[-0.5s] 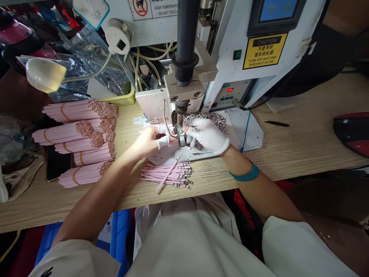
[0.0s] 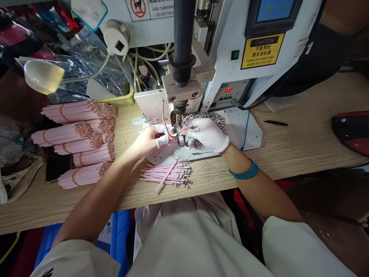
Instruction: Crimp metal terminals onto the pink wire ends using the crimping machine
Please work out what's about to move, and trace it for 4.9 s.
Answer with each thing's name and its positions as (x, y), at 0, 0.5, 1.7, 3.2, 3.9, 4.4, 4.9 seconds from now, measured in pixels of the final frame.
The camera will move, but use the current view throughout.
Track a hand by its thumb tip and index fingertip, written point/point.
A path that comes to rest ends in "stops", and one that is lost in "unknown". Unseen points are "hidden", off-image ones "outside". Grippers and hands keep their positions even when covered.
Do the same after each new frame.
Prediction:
small metal terminal: hidden hidden hidden (190, 123) (182, 130) stops
left hand: (176, 139)/(171, 140) (173, 140)/(171, 140) (172, 139)/(170, 141) (165, 140)/(167, 142) (174, 139)/(167, 143) (171, 140)/(173, 142) (175, 139)/(174, 140)
right hand: (182, 132)/(183, 132) (180, 131)/(182, 129) (182, 131)/(184, 128) (190, 123)/(189, 124) (182, 132)/(184, 130) stops

